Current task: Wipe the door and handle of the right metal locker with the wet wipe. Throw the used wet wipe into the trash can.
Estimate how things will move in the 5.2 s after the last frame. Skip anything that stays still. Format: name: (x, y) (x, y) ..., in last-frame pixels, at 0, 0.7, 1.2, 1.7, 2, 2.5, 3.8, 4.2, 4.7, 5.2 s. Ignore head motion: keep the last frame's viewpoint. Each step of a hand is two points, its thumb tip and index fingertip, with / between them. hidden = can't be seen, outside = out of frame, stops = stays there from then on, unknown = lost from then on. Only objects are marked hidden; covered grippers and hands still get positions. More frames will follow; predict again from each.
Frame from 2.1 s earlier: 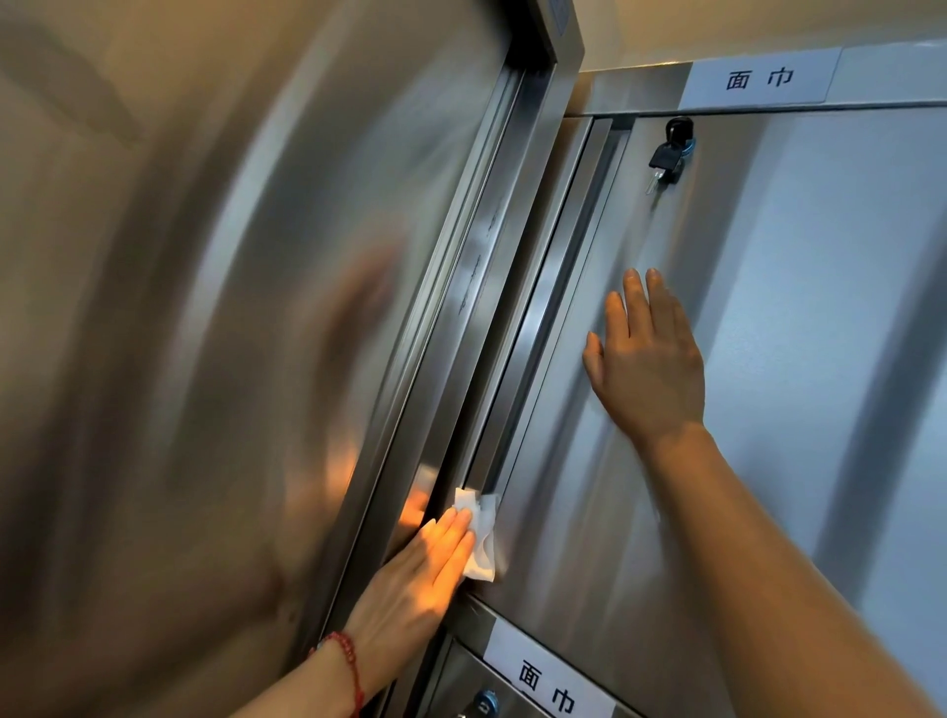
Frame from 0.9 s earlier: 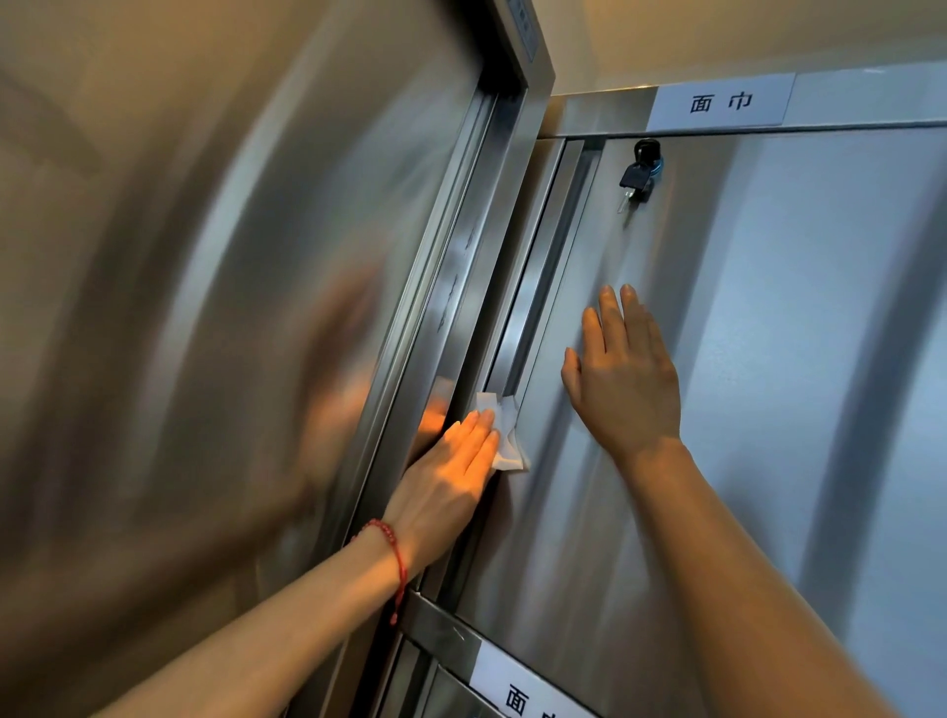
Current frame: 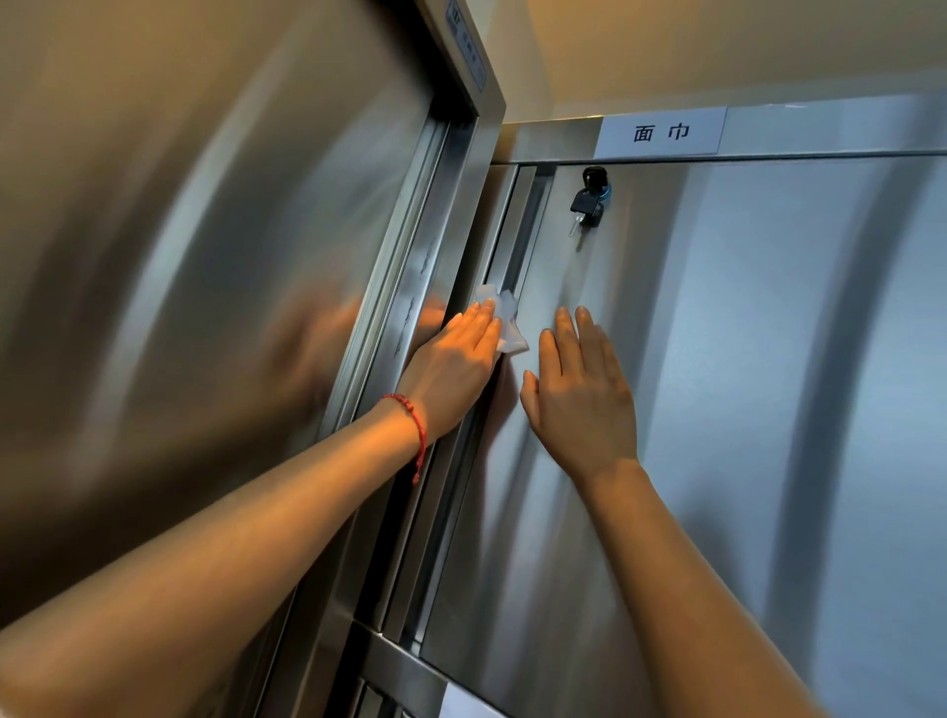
white wet wipe: (500, 318) (508, 290) (515, 335) (577, 426) (621, 504) (677, 644) hidden hidden hidden hidden
left hand: (481, 338)/(498, 293) (487, 316)/(507, 264) (477, 372)/(501, 338) (522, 465)/(551, 431) (563, 543)/(598, 506) (594, 698)/(633, 639) unknown
right hand: (538, 369)/(561, 330) (532, 374)/(556, 335) (558, 400)/(562, 360) (637, 487)/(637, 438) (680, 587)/(692, 526) outside/(733, 658) unknown

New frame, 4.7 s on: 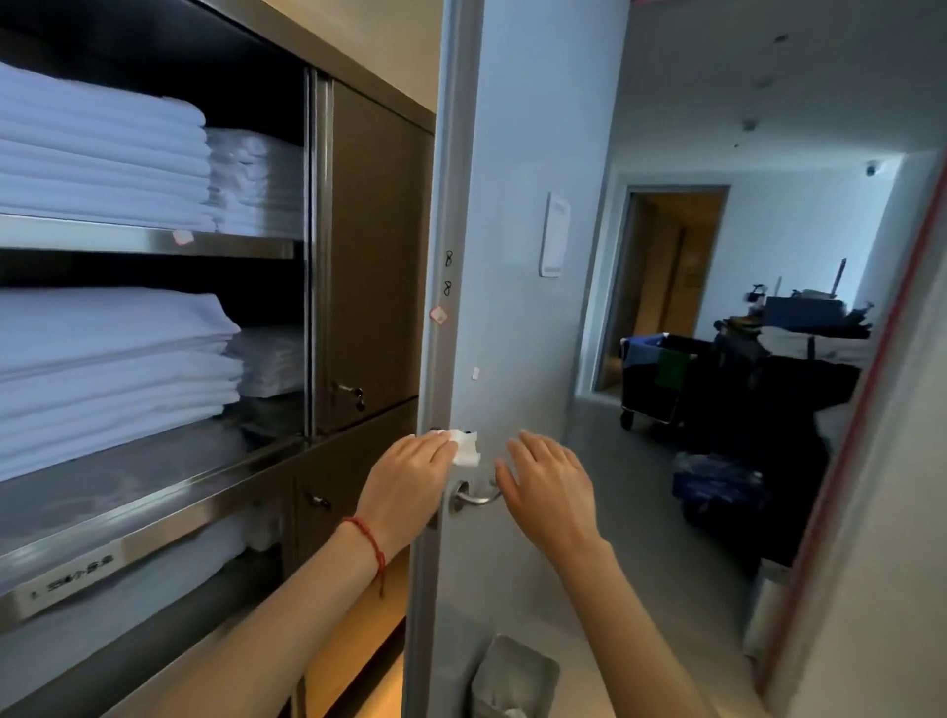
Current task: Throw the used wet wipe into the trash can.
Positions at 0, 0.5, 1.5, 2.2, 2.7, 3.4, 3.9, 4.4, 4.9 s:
white wet wipe: (462, 447) (557, 438) (679, 442) (598, 438) (568, 468) (545, 531) (538, 567) (534, 602) (533, 607)
left hand: (439, 496)/(449, 454) (526, 464)/(547, 437) (666, 447)/(672, 442) (587, 443)/(592, 439) (550, 473)/(558, 467) (538, 563)/(539, 534) (532, 588)/(531, 567) (534, 636)/(528, 604) (533, 639)/(525, 608)
right hand: (500, 457)/(509, 441) (590, 481)/(607, 462) (701, 468)/(713, 450) (618, 463)/(625, 446) (587, 490)/(591, 472) (565, 537)/(566, 522) (558, 570)/(558, 560) (553, 582)/(553, 590) (550, 578)/(547, 592)

